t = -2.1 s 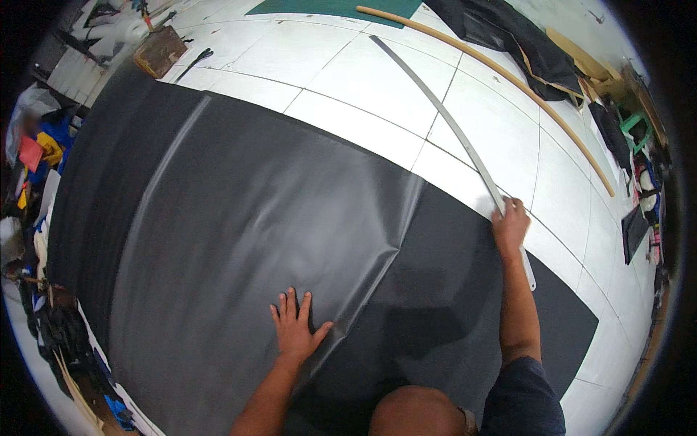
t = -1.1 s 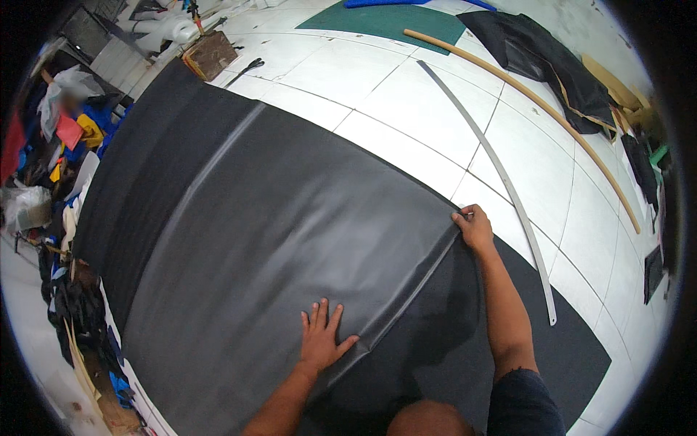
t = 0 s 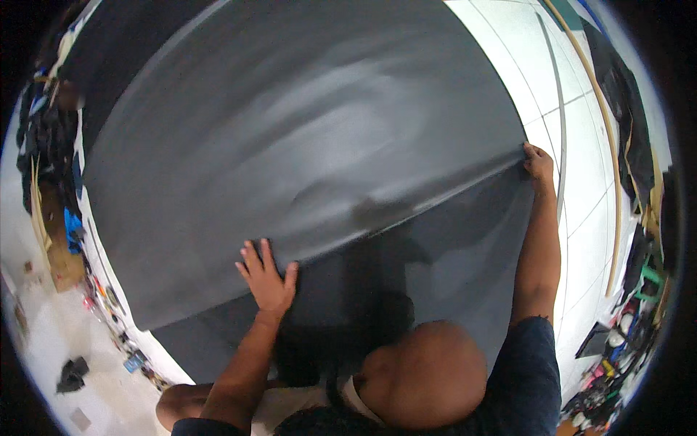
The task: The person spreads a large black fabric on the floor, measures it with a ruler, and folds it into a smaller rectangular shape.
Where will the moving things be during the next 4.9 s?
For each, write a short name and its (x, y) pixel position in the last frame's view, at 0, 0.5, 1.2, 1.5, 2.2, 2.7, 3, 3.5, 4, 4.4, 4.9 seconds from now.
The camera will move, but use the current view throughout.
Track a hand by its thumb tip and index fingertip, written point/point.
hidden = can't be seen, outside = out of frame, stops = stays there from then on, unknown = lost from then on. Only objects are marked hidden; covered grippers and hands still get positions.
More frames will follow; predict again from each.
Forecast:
glossy dark grey fabric sheet: (300, 125) (242, 155) (288, 124) (288, 124) (288, 124) (288, 124) (288, 124) (222, 154) (216, 158) (199, 167) (237, 137)
left hand: (293, 262)/(265, 240) (282, 261)/(247, 248) (272, 266)/(244, 249) (272, 273)/(244, 256) (264, 277)/(235, 260) (246, 272)/(214, 267) (184, 298)/(170, 310) (159, 301)/(156, 315) (160, 307)/(150, 320) (166, 315)/(162, 326) (179, 310)/(183, 308)
right hand: (525, 143)/(525, 148) (511, 136)/(527, 131) (309, 260)/(294, 236) (301, 270)/(291, 240) (472, 149)/(496, 136) (312, 248)/(307, 216) (323, 248)/(319, 214) (330, 243)/(329, 208) (334, 246)/(333, 209) (381, 214)/(398, 195) (469, 182)/(463, 187)

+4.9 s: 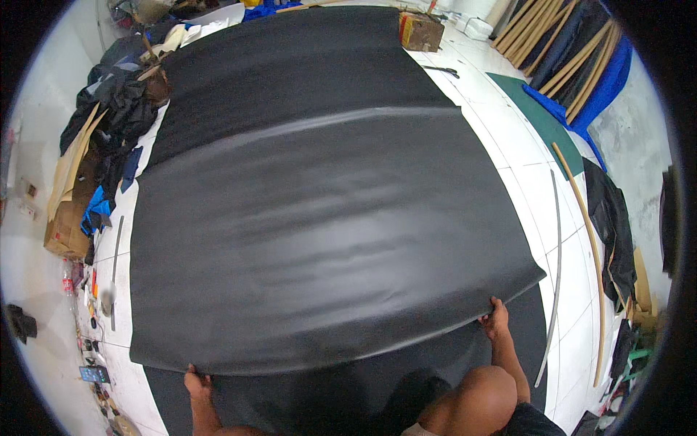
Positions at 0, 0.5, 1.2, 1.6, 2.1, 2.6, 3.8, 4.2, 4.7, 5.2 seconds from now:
glossy dark grey fabric sheet: (321, 234) (319, 297) (347, 399) outside (374, 430) (365, 424) outside outside outside (498, 409)
left hand: (189, 365)/(193, 365) outside unknown
right hand: (494, 297)/(488, 302) (534, 357)/(531, 360) outside unknown

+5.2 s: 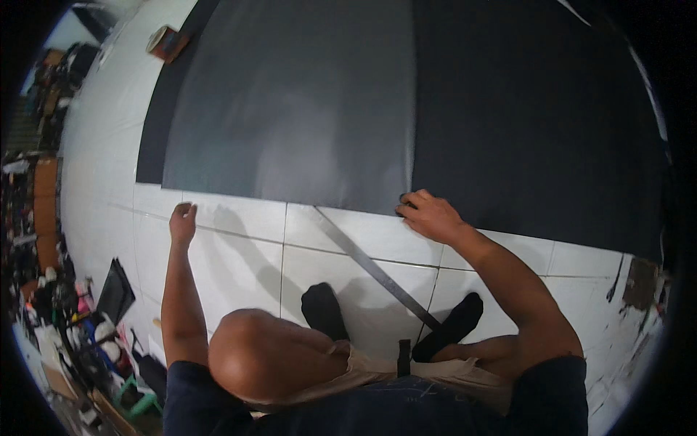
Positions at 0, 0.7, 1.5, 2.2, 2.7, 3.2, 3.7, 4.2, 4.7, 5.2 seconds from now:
glossy dark grey fabric sheet: (305, 71) (282, 70) (316, 80) (316, 22) outside (598, 76) (528, 79) (529, 95) (533, 96) (515, 77)
left hand: (194, 206)/(189, 204) (179, 184)/(169, 180) (165, 179)/(169, 179) (64, 41)/(71, 32) unknown
right hand: (409, 222)/(402, 210) (420, 233)/(409, 210) (434, 237)/(417, 216) (401, 221)/(402, 198) (398, 204)/(394, 200) (385, 203)/(382, 209) (422, 201)/(403, 214) (444, 205)/(434, 205) (432, 206)/(418, 213) (577, 188)/(579, 189)

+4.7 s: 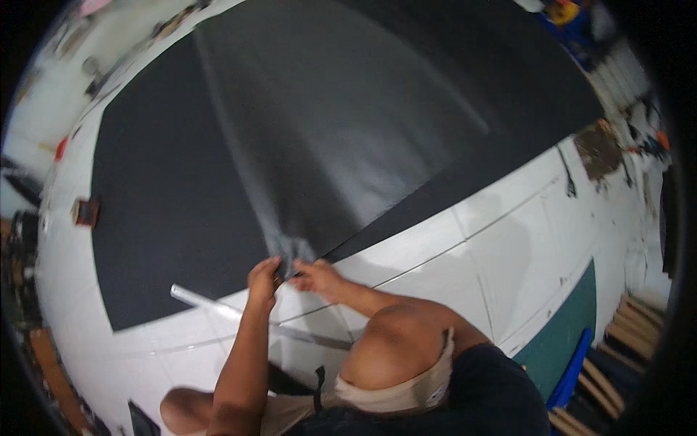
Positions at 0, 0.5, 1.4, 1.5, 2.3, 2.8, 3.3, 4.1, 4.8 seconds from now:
glossy dark grey fabric sheet: (332, 104) (327, 93) (338, 95) (338, 95) (360, 102) (352, 103) (354, 100) (287, 80) (165, 160)
left hand: (275, 257)/(277, 259) (253, 263)/(252, 268) (250, 268)/(249, 276) (249, 266)/(248, 274) (247, 261)/(246, 267) (244, 265)/(242, 271) (236, 265)/(236, 270) (159, 226)/(156, 233) (140, 316)/(140, 317)
right hand: (294, 262)/(291, 272) (446, 139)/(452, 137) (491, 158)/(495, 161) (493, 164)/(497, 167) (492, 165)/(496, 165) (491, 166)/(495, 166) (494, 165)/(499, 157) (492, 156)/(491, 143) (316, 247)/(318, 241)

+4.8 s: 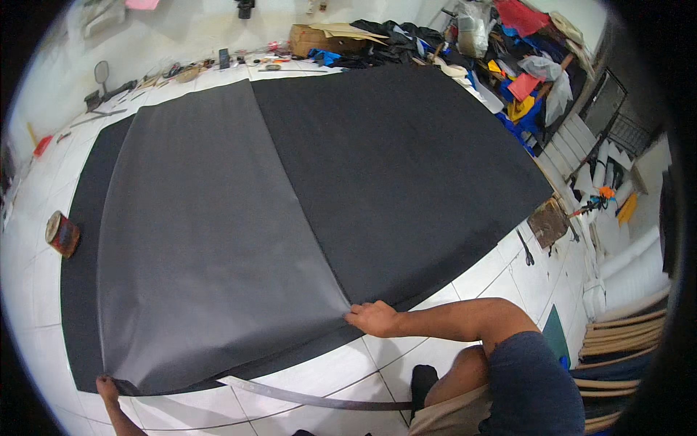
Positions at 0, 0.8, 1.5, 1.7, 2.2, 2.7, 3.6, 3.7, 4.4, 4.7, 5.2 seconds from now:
glossy dark grey fabric sheet: (196, 213) (213, 251) (215, 260) (209, 258) (210, 260) (202, 264) (275, 159) (308, 152) (465, 189) (402, 192) (407, 214)
left hand: (113, 374)/(113, 376) (114, 376)/(117, 378) (116, 377)/(119, 377) (115, 378)/(118, 378) (117, 387)/(120, 387) (89, 387)/(91, 387) unknown
right hand: (363, 325)/(362, 319) (358, 320)/(365, 318) (358, 325)/(366, 327) (356, 326)/(365, 326) (355, 327)/(362, 323) (363, 338)/(350, 327) (339, 342)/(338, 337) (340, 340)/(339, 336) (343, 340)/(341, 340) (360, 331)/(354, 329) (377, 323)/(371, 331)

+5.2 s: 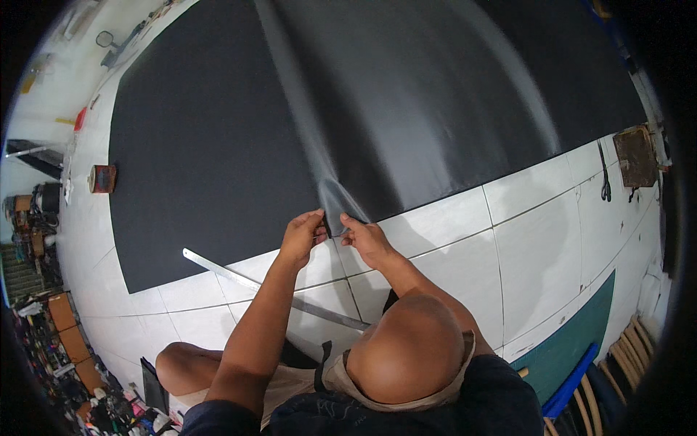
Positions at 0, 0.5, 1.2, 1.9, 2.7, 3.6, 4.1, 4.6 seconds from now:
glossy dark grey fabric sheet: (397, 71) (402, 61) (416, 28) (281, 76) (242, 128) (238, 139) (206, 139) (200, 140)
left hand: (321, 210)/(326, 216) (327, 209)/(332, 211) (191, 151)/(191, 161) (181, 239)/(180, 245) (177, 266)/(179, 271) (178, 266)/(181, 267) (177, 266)/(183, 267) (175, 271)/(174, 269)
right hand: (344, 215)/(340, 223) (346, 214)/(343, 221) (570, 133)/(555, 145) (472, 144)/(470, 160) (396, 161)/(409, 171) (404, 184)/(419, 191) (411, 177)/(426, 187) (411, 177)/(425, 186)

